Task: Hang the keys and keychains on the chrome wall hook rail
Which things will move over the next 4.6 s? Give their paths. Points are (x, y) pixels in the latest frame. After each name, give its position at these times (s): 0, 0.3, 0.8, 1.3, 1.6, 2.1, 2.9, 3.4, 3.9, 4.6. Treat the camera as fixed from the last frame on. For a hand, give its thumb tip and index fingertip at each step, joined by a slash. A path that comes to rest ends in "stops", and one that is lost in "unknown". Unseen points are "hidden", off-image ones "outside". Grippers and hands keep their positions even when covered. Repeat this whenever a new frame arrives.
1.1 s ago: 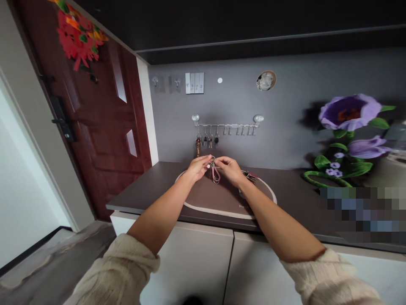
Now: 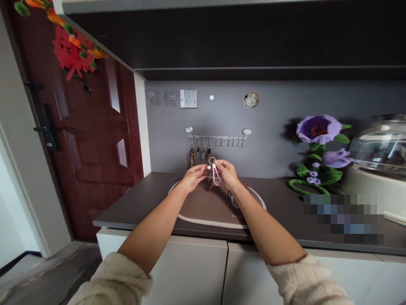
pink loop keychain with white charm: (214, 174) (218, 171) (222, 170) (221, 166) (219, 158) (218, 156) (216, 160) (219, 158) stops
left hand: (206, 168)/(207, 166) (212, 180)/(214, 176) (216, 185)/(217, 181) (209, 174)/(209, 172) (209, 173)/(208, 172) (210, 173)/(209, 173) (209, 175)/(209, 175) (212, 183)/(212, 181) (214, 190)/(215, 187) (217, 185)/(216, 185)
right hand: (216, 161)/(214, 163) (220, 158)/(218, 161) (223, 157)/(222, 160) (222, 155)/(221, 157) (220, 147)/(219, 149) (219, 146)/(218, 147) (219, 154)/(218, 154) (219, 181)/(219, 181) (220, 189)/(219, 190) (218, 182)/(218, 183)

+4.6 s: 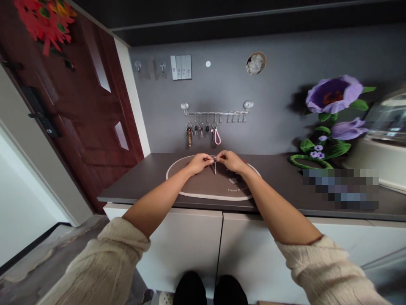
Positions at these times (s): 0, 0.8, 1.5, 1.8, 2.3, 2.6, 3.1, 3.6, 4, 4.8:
small silver key on ring: (214, 164) (214, 155) (224, 134) (224, 127) (222, 128) stops
left hand: (215, 162)/(215, 162) (214, 152)/(214, 154) (212, 154)/(211, 155) (212, 154)/(211, 156) (212, 155)/(211, 156) (212, 154)/(211, 156) (212, 156)/(211, 157) (214, 162)/(213, 161) (221, 162)/(221, 160) (227, 164)/(226, 165)
right hand: (217, 160)/(217, 160) (215, 151)/(217, 154) (223, 130)/(224, 132) (226, 123)/(225, 124) (224, 124)/(223, 124) (224, 126)/(223, 127) (225, 129)/(224, 129) (231, 134)/(229, 135) (233, 148)/(231, 151) (233, 159)/(230, 159)

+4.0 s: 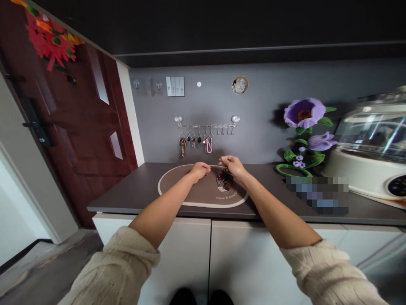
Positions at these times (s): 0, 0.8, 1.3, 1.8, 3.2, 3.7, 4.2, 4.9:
keys with red strap: (219, 179) (220, 177) (216, 172) (214, 164) (218, 162) (217, 153) (218, 141) (219, 141)
left hand: (211, 171)/(211, 169) (217, 173)/(216, 174) (215, 164)/(213, 164) (210, 158)/(209, 158) (217, 162)/(215, 161) (214, 160)/(213, 158) stops
right hand: (222, 158)/(220, 160) (222, 168)/(220, 168) (220, 167)/(218, 167) (217, 165)/(218, 168) (221, 157)/(220, 158) (218, 146)/(219, 147) (218, 132)/(218, 133) (221, 132)/(219, 132)

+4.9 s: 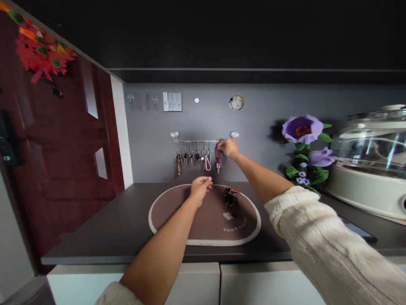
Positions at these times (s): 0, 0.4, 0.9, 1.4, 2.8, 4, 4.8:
black key bunch with brown strap: (230, 200) (230, 200) (230, 200) (230, 200) (227, 199) (226, 192) (228, 161)
left hand: (212, 178)/(212, 180) (212, 178)/(211, 180) (213, 179)/(212, 181) (217, 186)/(216, 186) (222, 188)/(221, 187) (220, 179)/(219, 177) (215, 178)/(215, 178)
right hand: (220, 148)/(218, 148) (220, 150)/(217, 149) (220, 150)/(217, 147) (225, 178)/(223, 177) (224, 185)/(226, 187) (226, 180)/(225, 180) (229, 153)/(228, 152)

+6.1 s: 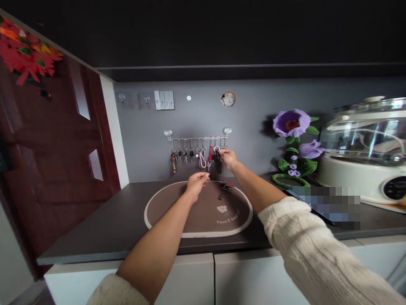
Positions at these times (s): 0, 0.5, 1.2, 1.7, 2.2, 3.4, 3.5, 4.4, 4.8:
silver key bunch with tag: (223, 189) (223, 189) (221, 191) (220, 189) (220, 190) (219, 188) (219, 187) (226, 161) (225, 154)
left hand: (209, 174)/(210, 174) (210, 176)/(210, 176) (212, 179)/(211, 179) (212, 180)/(212, 180) (213, 181)/(213, 180) (218, 178)/(217, 179) (218, 178)/(217, 178) (214, 177)/(212, 177) (214, 177)/(213, 177)
right hand: (218, 152)/(218, 152) (220, 159)/(218, 156) (223, 187)/(223, 187) (222, 190)/(223, 190) (220, 184)/(222, 186) (220, 179)/(220, 180) (221, 178)/(220, 179) (227, 152)/(227, 154) (226, 146)/(226, 146)

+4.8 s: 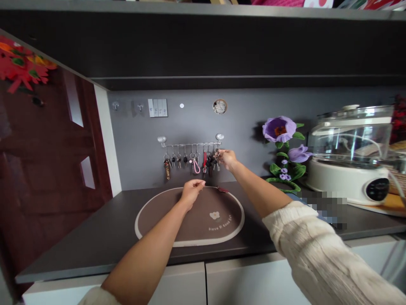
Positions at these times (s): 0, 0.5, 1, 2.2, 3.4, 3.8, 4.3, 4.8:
small keys with red tag: (223, 191) (223, 191) (223, 191) (218, 189) (207, 188) (208, 190) (206, 188) (211, 186)
right hand: (219, 151)/(218, 151) (216, 153)/(216, 154) (216, 156)/(216, 156) (219, 187)/(218, 187) (211, 186)/(209, 186) (208, 184)/(208, 184) (208, 182)/(209, 182) (211, 181)/(212, 183)

